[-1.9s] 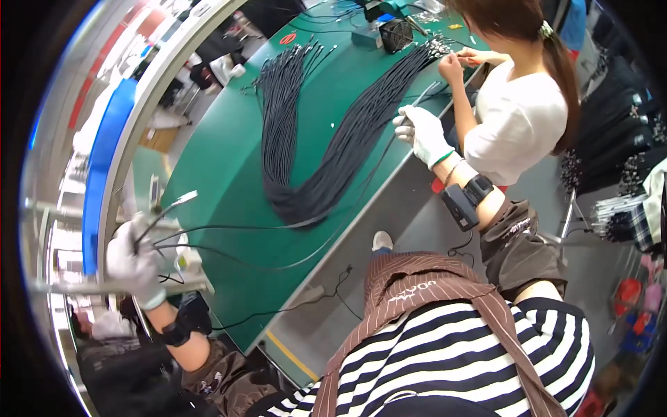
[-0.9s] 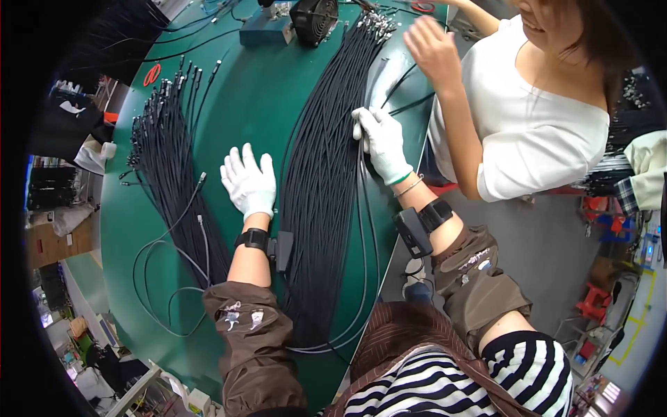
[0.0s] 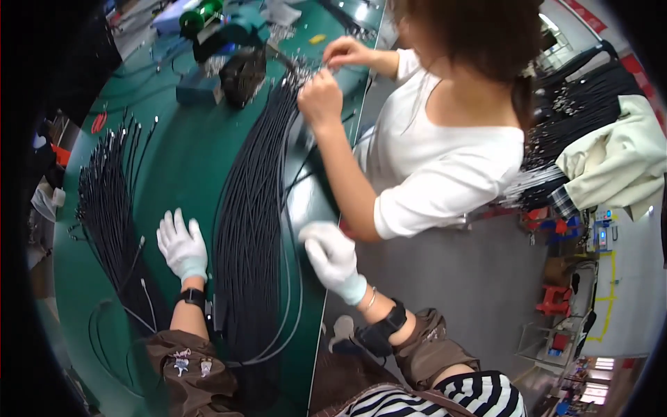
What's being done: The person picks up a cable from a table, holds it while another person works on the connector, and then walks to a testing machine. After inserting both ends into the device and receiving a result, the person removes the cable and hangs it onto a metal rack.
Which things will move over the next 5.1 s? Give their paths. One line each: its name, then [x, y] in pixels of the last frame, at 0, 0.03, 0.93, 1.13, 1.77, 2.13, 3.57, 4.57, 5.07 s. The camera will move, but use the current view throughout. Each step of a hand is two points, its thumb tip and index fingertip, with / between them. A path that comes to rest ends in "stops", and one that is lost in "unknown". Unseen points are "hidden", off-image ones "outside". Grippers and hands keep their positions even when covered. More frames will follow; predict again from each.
left hand: [191, 222]/[177, 210] [190, 222]/[176, 210] [186, 212]/[173, 203] [184, 212]/[171, 203] [183, 209]/[168, 200] unknown
right hand: [314, 241]/[313, 232] [311, 245]/[310, 240] [264, 289]/[248, 257] [269, 269]/[267, 241] [267, 264]/[271, 236] [265, 263]/[266, 238] [263, 259]/[261, 241] stops

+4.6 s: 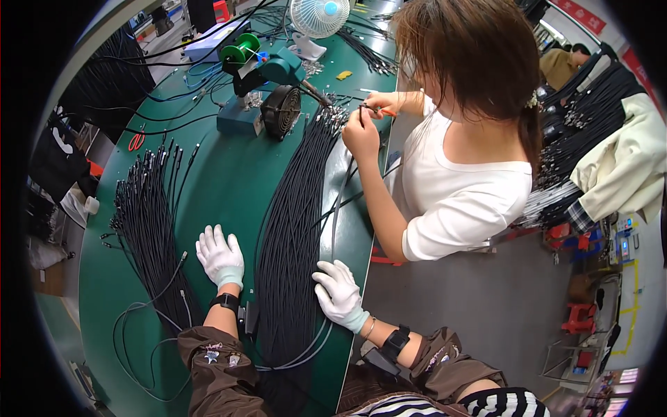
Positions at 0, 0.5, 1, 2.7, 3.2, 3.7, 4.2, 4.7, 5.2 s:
right hand: [320, 286]/[318, 275] [322, 286]/[319, 273] [322, 286]/[320, 272] [322, 286]/[318, 275] [321, 286]/[319, 275] [321, 286]/[318, 275] [321, 288]/[319, 276] [322, 287]/[320, 276] [333, 276]/[333, 251]

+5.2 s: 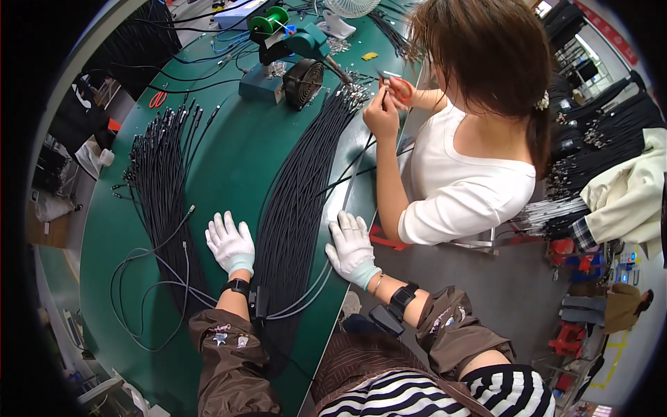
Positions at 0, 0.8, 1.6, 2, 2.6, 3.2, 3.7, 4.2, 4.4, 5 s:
left hand: [240, 224]/[224, 213] [249, 232]/[233, 219] [234, 223]/[228, 213] [252, 227]/[241, 218] [236, 222]/[221, 211] [235, 222]/[221, 212] unknown
right hand: [331, 246]/[334, 222] [204, 235]/[203, 220] [197, 232]/[202, 227] [197, 228]/[203, 231] [294, 156]/[313, 132] [344, 109]/[369, 98] [324, 148]/[332, 131] [335, 266]/[340, 282] [338, 258]/[341, 279] [340, 250]/[341, 280]

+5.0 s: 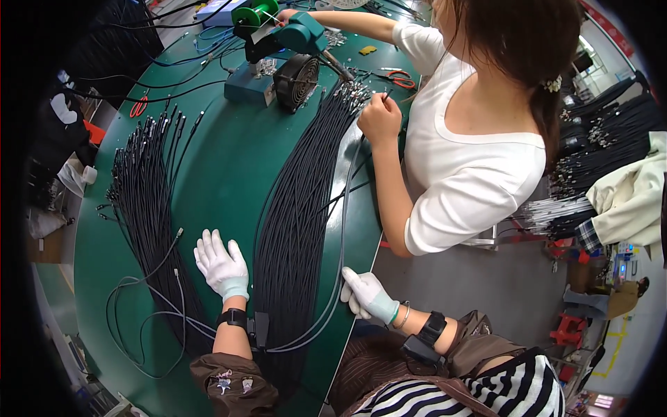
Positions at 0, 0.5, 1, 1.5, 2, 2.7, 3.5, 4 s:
left hand: [229, 242]/[213, 231] [233, 240]/[215, 229] [223, 231]/[198, 226] [219, 234]/[199, 227] stops

